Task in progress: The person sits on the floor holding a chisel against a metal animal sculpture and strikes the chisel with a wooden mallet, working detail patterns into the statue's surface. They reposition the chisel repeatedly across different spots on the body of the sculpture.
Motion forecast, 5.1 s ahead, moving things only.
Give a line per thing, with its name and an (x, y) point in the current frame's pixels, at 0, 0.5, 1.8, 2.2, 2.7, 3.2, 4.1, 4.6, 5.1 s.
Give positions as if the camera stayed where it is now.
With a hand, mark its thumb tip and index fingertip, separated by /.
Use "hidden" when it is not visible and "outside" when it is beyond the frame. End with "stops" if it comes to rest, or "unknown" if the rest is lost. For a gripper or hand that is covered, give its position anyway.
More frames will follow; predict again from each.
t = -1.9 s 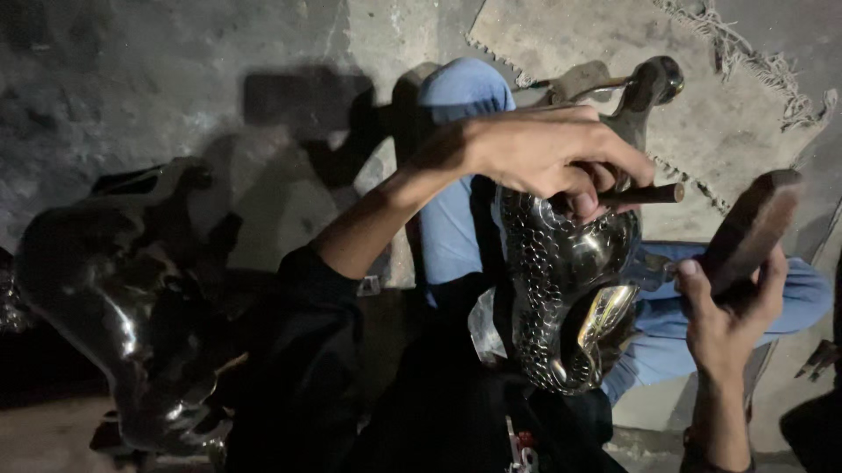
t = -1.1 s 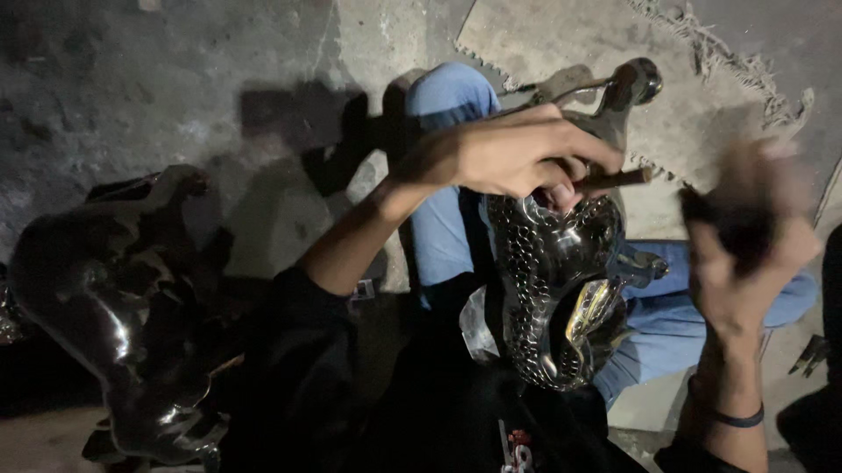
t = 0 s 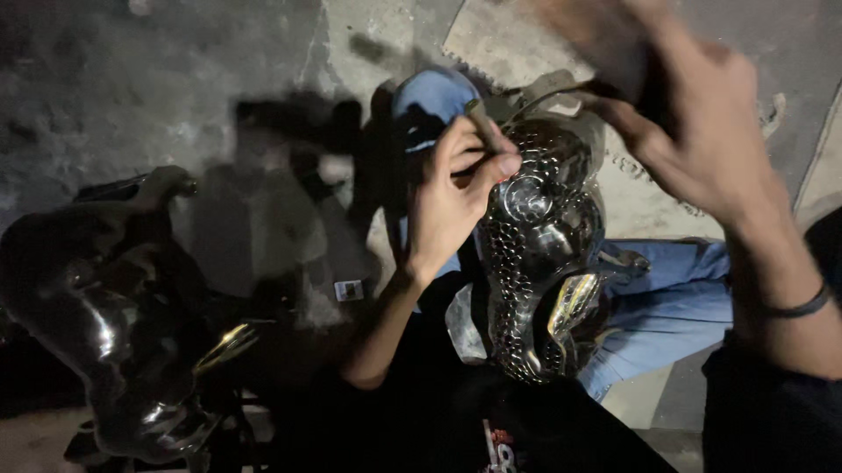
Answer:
thin metal chisel: (491, 135) (521, 127) (578, 145) (586, 175) (590, 159) (593, 156) (491, 128) (494, 129) (517, 125)
flat wooden mallet: (618, 46) hidden (715, 130) (697, 181) (733, 167) (713, 180) (640, 97) (536, 62) (672, 35)
left hand: (514, 158)/(495, 140) (528, 152)/(519, 128) (553, 164)/(574, 153) (554, 190)/(589, 178) (557, 180)/(581, 168) (556, 169)/(573, 167) (516, 157)/(503, 134) (516, 156)/(491, 124) (519, 147)/(521, 135)

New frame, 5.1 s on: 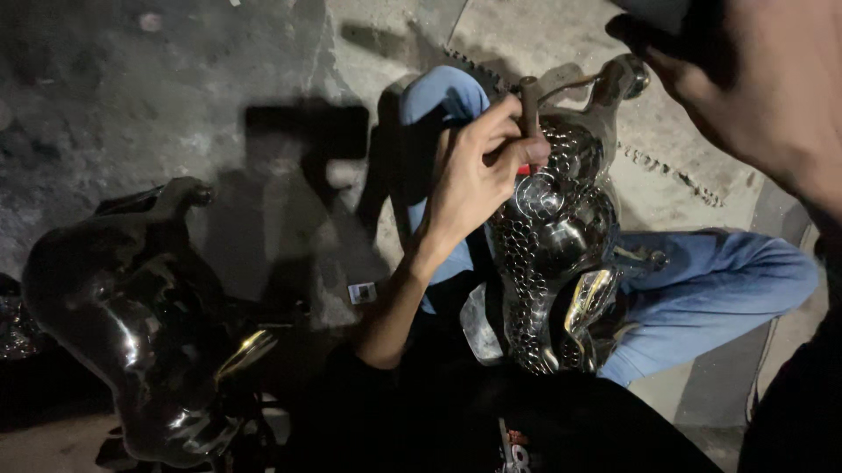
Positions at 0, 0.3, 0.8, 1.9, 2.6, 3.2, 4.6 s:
thin metal chisel: (531, 121) (540, 125) (545, 130) (486, 199) (497, 234) (494, 256) (587, 222)
flat wooden mallet: (684, 24) (607, 70) (633, 27) (500, 83) (574, 181) (597, 249) (724, 247)
left hand: (534, 142)/(536, 130) (545, 146)/(541, 137) (549, 153)/(547, 138) (515, 208)/(502, 205) (524, 235)/(501, 226) (518, 246)/(501, 232) (580, 249)/(593, 225)
right hand: (668, 63)/(669, 9) (676, 84)/(677, 26) (665, 90)/(651, 18) (633, 106)/(585, 63) (528, 200)/(422, 187) (543, 259)/(458, 222) (674, 274)/(706, 263)

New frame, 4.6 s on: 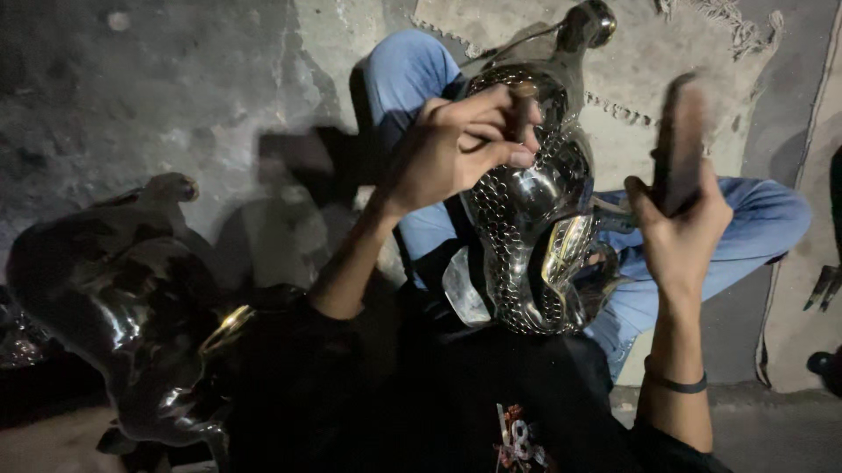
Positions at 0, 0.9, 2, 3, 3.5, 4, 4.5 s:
thin metal chisel: (522, 118) (557, 140) (503, 123) (472, 149) (532, 113) (575, 134) (583, 141)
flat wooden mallet: (680, 147) (721, 121) (598, 22) (553, 84) (760, 150) (713, 121) (710, 108)
left hand: (519, 149)/(528, 120) (529, 154)/(566, 119) (502, 137)/(506, 133) (491, 156)/(491, 151) (539, 143)/(539, 114) (545, 147)/(572, 115) (541, 151)/(584, 117)
right hand: (635, 185)/(665, 168) (687, 152)/(684, 119) (663, 75)/outside (649, 87)/(593, 9) (691, 164)/(699, 171) (685, 165)/(726, 166) (692, 158)/(728, 109)

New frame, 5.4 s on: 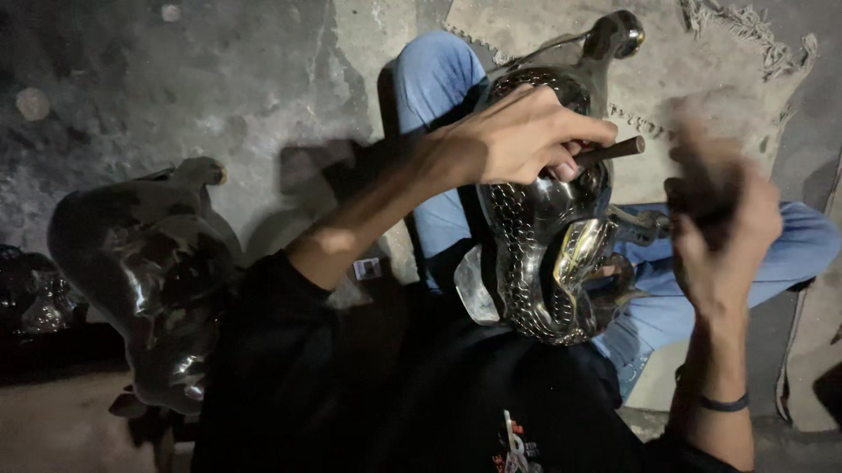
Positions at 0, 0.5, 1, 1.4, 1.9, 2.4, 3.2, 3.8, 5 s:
thin metal chisel: (603, 155) (603, 165) (590, 147) (572, 134) (552, 125) (519, 134) (485, 148) (561, 141) (591, 178)
flat wooden mallet: (705, 171) (704, 186) (803, 136) (751, 64) (641, 21) (569, 76) (528, 100) (739, 123) (730, 197)
left hand: (569, 159)/(617, 134) (569, 162)/(617, 148) (558, 156)/(598, 132) (536, 149)/(567, 126) (528, 141)/(543, 115) (513, 140)/(523, 141) (498, 153)/(492, 148) (545, 155)/(558, 129) (559, 181)/(606, 157)
right hand: (676, 199)/(711, 152) (678, 214)/(720, 153) (692, 171)/(775, 90) (653, 134)/(679, 32) (660, 94)/outside (622, 59)/outside (633, 84)/(522, 22) (676, 157)/(747, 104) (691, 197)/(728, 170)

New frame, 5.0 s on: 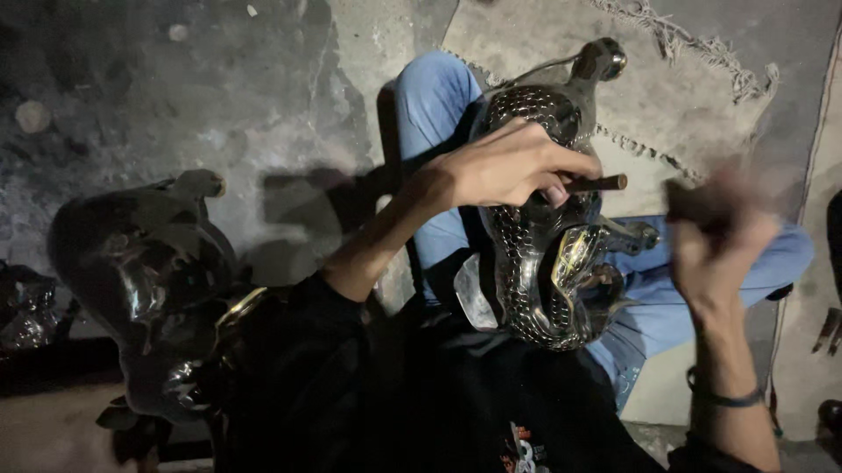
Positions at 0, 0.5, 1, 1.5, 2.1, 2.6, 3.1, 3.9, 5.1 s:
thin metal chisel: (588, 185) (580, 159) (573, 160) (551, 142) (501, 167) (526, 155) (553, 142) (567, 160) (552, 161)
flat wooden mallet: (713, 204) (709, 170) (730, 141) (627, 96) (507, 113) (573, 147) (750, 215) (738, 82) (672, 109)
left hand: (559, 189)/(602, 166) (549, 162)/(585, 144) (545, 162)/(574, 144) (529, 155)/(541, 136) (511, 176)/(508, 168) (491, 184)/(480, 166) (550, 161)/(562, 135) (547, 169)/(567, 147) (551, 179)/(566, 153)
right hand: (678, 204)/(710, 179) (694, 203)/(724, 136) (690, 168)/(721, 104) (676, 138)/(642, 61) (551, 99)/(471, 77) (652, 139)/(581, 100) (705, 218)/(725, 213) (680, 156)/(706, 93) (647, 168)/(681, 142)

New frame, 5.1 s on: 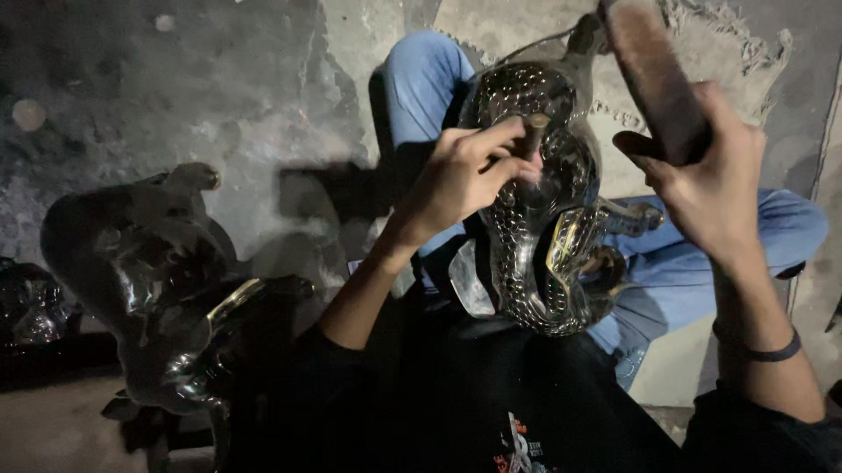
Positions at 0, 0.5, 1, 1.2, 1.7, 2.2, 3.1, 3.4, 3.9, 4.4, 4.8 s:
thin metal chisel: (531, 142) (531, 148) (547, 157) (547, 160) (534, 160) (500, 162) (533, 178) (553, 197) (493, 160) (503, 161) (494, 168)
flat wooden mallet: (658, 81) (641, 100) (706, 139) (760, 142) (749, 130) (579, 126) (598, 147) (702, 175) (713, 112) (707, 89) (543, 130)
left hand: (532, 161)/(545, 133) (521, 164)/(539, 137) (525, 165)/(545, 149) (525, 168)/(546, 152) (517, 173)/(535, 149) (492, 164)/(504, 158) (515, 184)/(530, 167) (528, 195)/(555, 185) (493, 170)/(502, 165) (491, 169)/(505, 155) (482, 173)/(496, 166)
right hand: (633, 146)/(668, 117) (670, 146)/(693, 63) (679, 176)/(691, 119) (686, 179)/(704, 149) (684, 179)/(686, 150) (650, 149)/(607, 72) (625, 173)/(629, 100) (635, 216)/(662, 161) (650, 161)/(702, 128) (665, 155)/(654, 75) (605, 146)/(543, 64)

